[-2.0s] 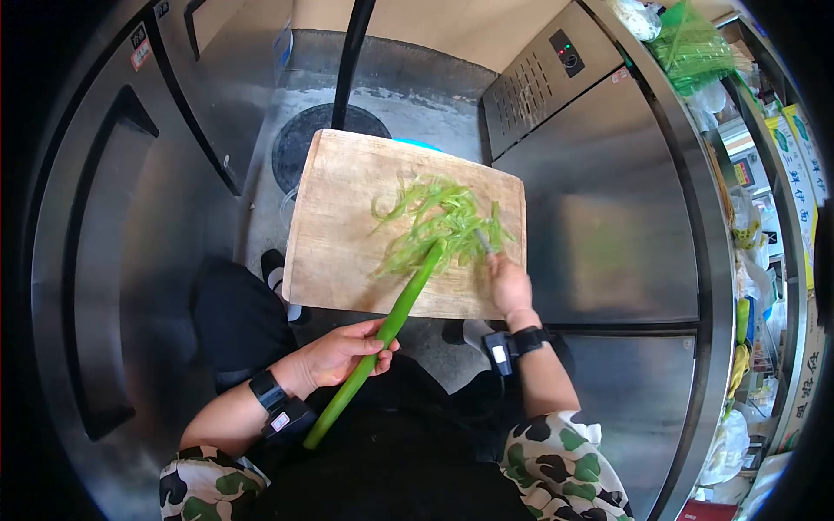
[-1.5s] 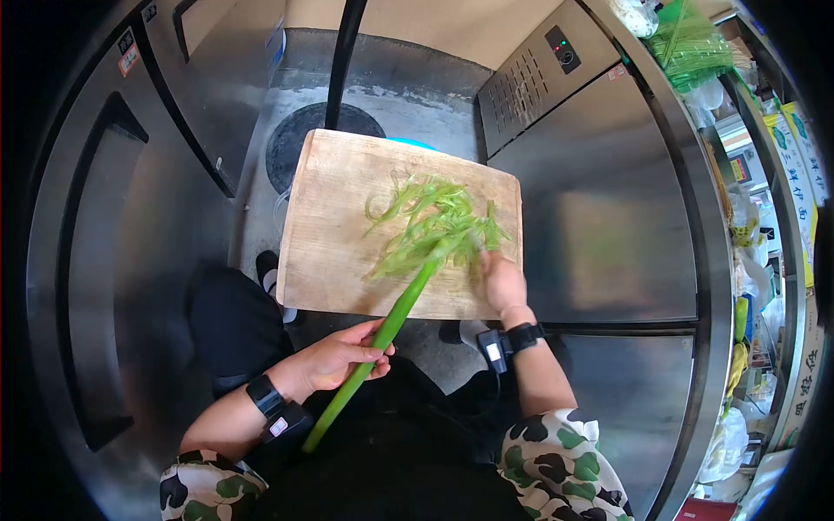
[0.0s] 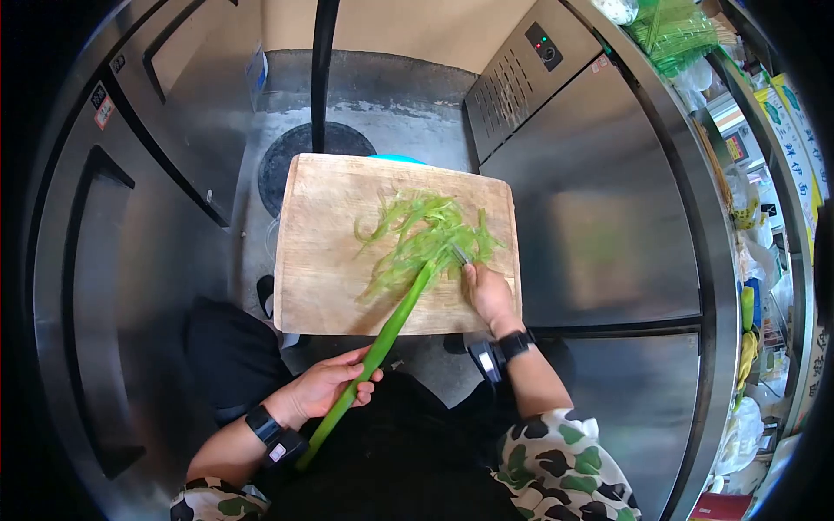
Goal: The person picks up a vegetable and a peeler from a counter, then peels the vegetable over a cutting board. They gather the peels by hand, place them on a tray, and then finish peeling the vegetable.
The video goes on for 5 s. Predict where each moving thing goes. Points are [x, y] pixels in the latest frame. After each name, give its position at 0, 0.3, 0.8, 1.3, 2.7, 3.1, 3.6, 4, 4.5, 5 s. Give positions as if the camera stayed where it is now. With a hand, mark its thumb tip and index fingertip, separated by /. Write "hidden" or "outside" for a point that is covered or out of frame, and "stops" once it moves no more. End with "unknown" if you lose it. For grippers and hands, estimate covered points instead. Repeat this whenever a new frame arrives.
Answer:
slender green celtuce stalk: [373, 361] [374, 361] [373, 368] [380, 357] [386, 351] [383, 327] [383, 349] [400, 350] [413, 323] [340, 306]
metal vegetable peeler: [464, 260] [440, 274] [465, 270] [471, 310] [477, 240] [462, 286] [420, 313] [459, 287] [470, 267] [369, 324]
left hand: [361, 364]/[379, 348] [363, 362]/[384, 354] [362, 371]/[382, 354] [376, 383]/[391, 336] [392, 376]/[395, 322] [385, 366]/[381, 302] [388, 393]/[391, 319] [399, 380]/[403, 317] [381, 388]/[398, 370] [329, 347]/[345, 338]
right hand: [464, 266]/[469, 276] [446, 282]/[453, 290] [469, 273]/[477, 279] [474, 322]/[476, 327] [482, 251]/[487, 260] [467, 305]/[465, 311] [431, 329]/[438, 326] [458, 287]/[440, 289] [445, 259]/[451, 265] [380, 334]/[383, 341]

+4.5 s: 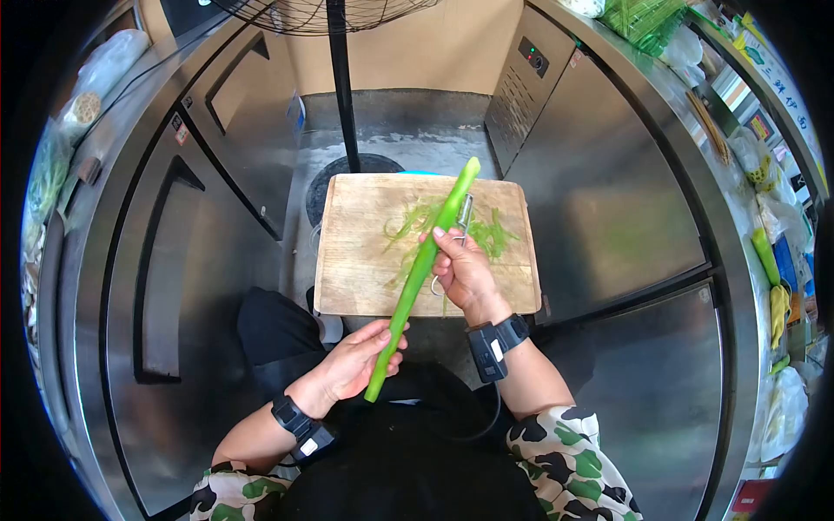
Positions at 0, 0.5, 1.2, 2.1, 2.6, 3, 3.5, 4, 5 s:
slender green celtuce stalk: [416, 280] [379, 289] [388, 308] [407, 279] [436, 283] [467, 292] [378, 247] [351, 262] [750, 265]
metal vegetable peeler: [461, 234] [387, 293] [412, 198] [419, 251] [502, 271] [610, 275] [537, 292] [482, 324] hidden
left hand: [388, 333]/[406, 324] [356, 317]/[371, 312] [339, 323]/[357, 314] [369, 302]/[389, 296] [429, 318]/[446, 308] [447, 340]/[456, 314] [362, 241]/[395, 219] [339, 249]/[359, 226] [376, 292]/[387, 273]
right hand: [440, 229]/[446, 233] [395, 298]/[400, 308] [415, 205]/[427, 212] [400, 258]/[382, 248] [478, 280]/[469, 265] [583, 275]/[577, 250] [536, 292]/[519, 281] [474, 325]/[463, 314] [806, 284]/[798, 282]

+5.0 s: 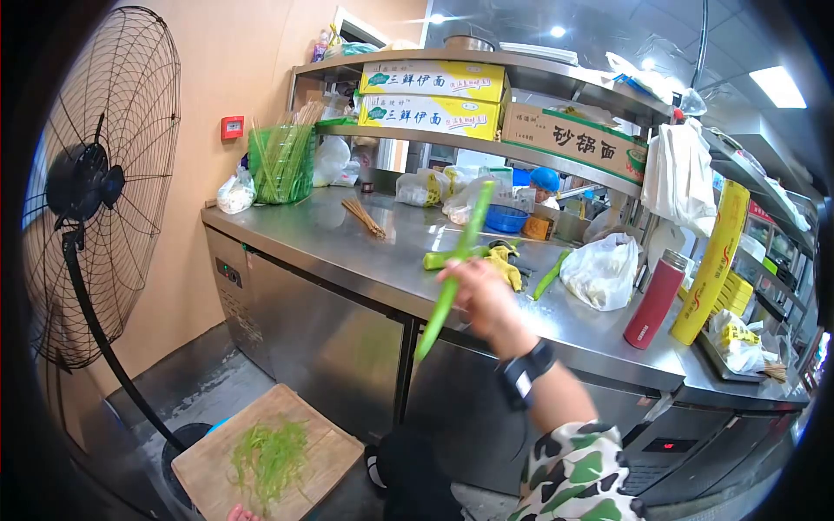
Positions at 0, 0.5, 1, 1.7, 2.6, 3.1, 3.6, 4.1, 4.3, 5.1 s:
slender green celtuce stalk: [455, 271] [490, 269] [525, 266] [525, 266] hidden hidden hidden hidden hidden hidden
thick green celtuce stalk: [446, 259] [446, 259] [400, 216] [260, 453] outside stops
metal vegetable peeler: hidden hidden [387, 197] [227, 376] [251, 485] [256, 506] [259, 516] [262, 515] [249, 452] [263, 510]

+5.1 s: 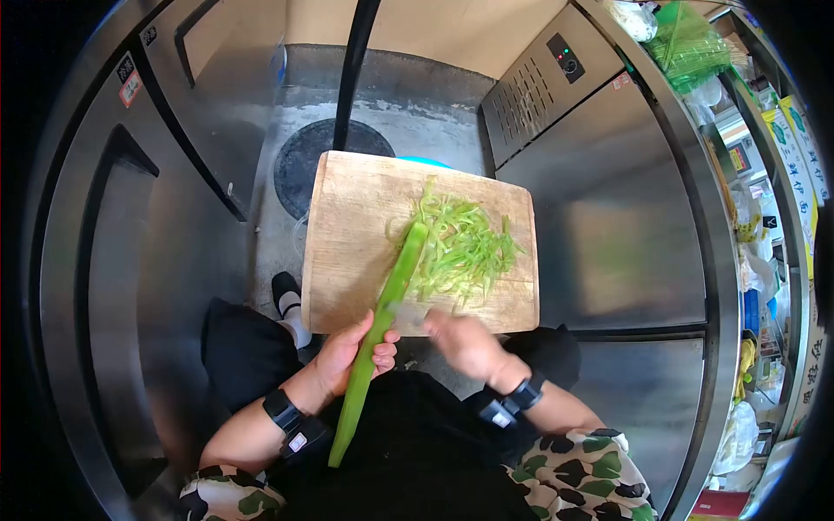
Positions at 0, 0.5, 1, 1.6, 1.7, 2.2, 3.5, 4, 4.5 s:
thick green celtuce stalk: [374, 340] [390, 340] stops
metal vegetable peeler: [414, 317] [449, 271] [453, 245] [453, 282] [419, 326] [441, 299] [425, 277] stops
left hand: [372, 313]/[397, 326] [389, 323]/[409, 331] [386, 330]/[405, 335] [386, 331]/[407, 338] [385, 331]/[407, 338] [389, 333]/[407, 339] stops
right hand: [431, 319]/[431, 318] [456, 283]/[460, 291] [460, 258]/[462, 267] [461, 291]/[465, 301] [436, 326]/[441, 330] [451, 308]/[455, 311] [436, 287]/[442, 292] [434, 289]/[440, 292] [439, 284]/[447, 290]

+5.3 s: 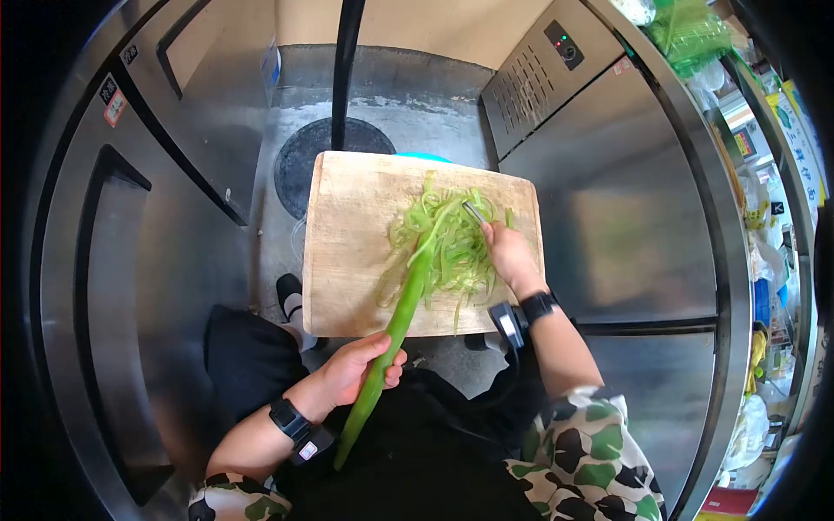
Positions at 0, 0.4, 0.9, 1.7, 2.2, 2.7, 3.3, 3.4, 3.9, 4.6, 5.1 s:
thick green celtuce stalk: [390, 345] [392, 345] [392, 345] [388, 345] [383, 349] [380, 344] [481, 365] [498, 352] [506, 369] [384, 322] [377, 314]
metal vegetable peeler: [478, 219] [455, 235] [457, 235] [456, 257] [475, 244] [457, 234] [585, 265] [613, 269] [633, 337] [421, 313] [436, 189]
left hand: [389, 338]/[409, 335] [388, 337]/[402, 335] [393, 345]/[402, 337] [385, 335]/[401, 326] [379, 328]/[399, 329] [376, 326]/[402, 326] [451, 380]/[465, 370] [457, 361]/[462, 348] [446, 332]/[480, 332] [382, 332]/[388, 327] [371, 337]/[381, 319]
right hand: [479, 232]/[484, 241] [460, 250]/[468, 261] [462, 244]/[470, 251] [466, 270]/[469, 275] [483, 247]/[490, 263] [463, 246]/[468, 251] [586, 260]/[573, 252] [605, 264]/[598, 257] [591, 372]/[607, 341] [439, 324]/[440, 320] [438, 202]/[446, 210]

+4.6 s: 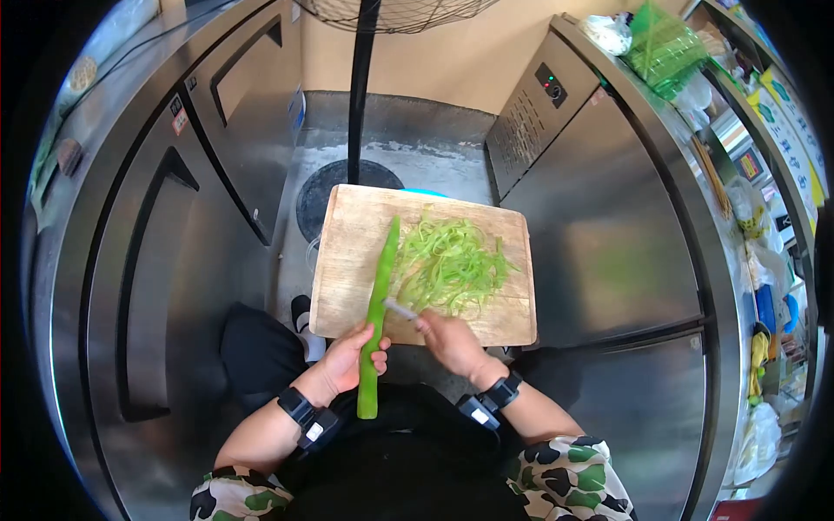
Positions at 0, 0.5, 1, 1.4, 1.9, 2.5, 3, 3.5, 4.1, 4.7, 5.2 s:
thick green celtuce stalk: [375, 319] [371, 314] [372, 317] [373, 318] [373, 328] [369, 324] [368, 330] [368, 331] [363, 333] [362, 338] [365, 342]
metal vegetable peeler: [407, 313] [429, 216] [429, 229] [393, 294] [384, 309] [397, 297] [390, 322] [383, 315] [377, 324] [384, 316] [378, 341]
left hand: [372, 328]/[379, 325] [364, 332]/[374, 321] [366, 338]/[373, 323] [371, 345]/[370, 324] [362, 343]/[381, 349] [350, 329]/[380, 338] [365, 349]/[375, 350] [350, 347]/[377, 359] [348, 347]/[366, 358] [360, 367]/[362, 368] [365, 370]/[371, 361]
right hand: [421, 322]/[424, 322] [429, 227]/[437, 234] [431, 243]/[441, 249] [405, 297]/[414, 300] [402, 307]/[401, 296] [407, 299]/[415, 304] [409, 305]/[415, 307] [401, 307]/[405, 304] [393, 320]/[402, 321] [402, 317]/[399, 308] [394, 338]/[403, 339]

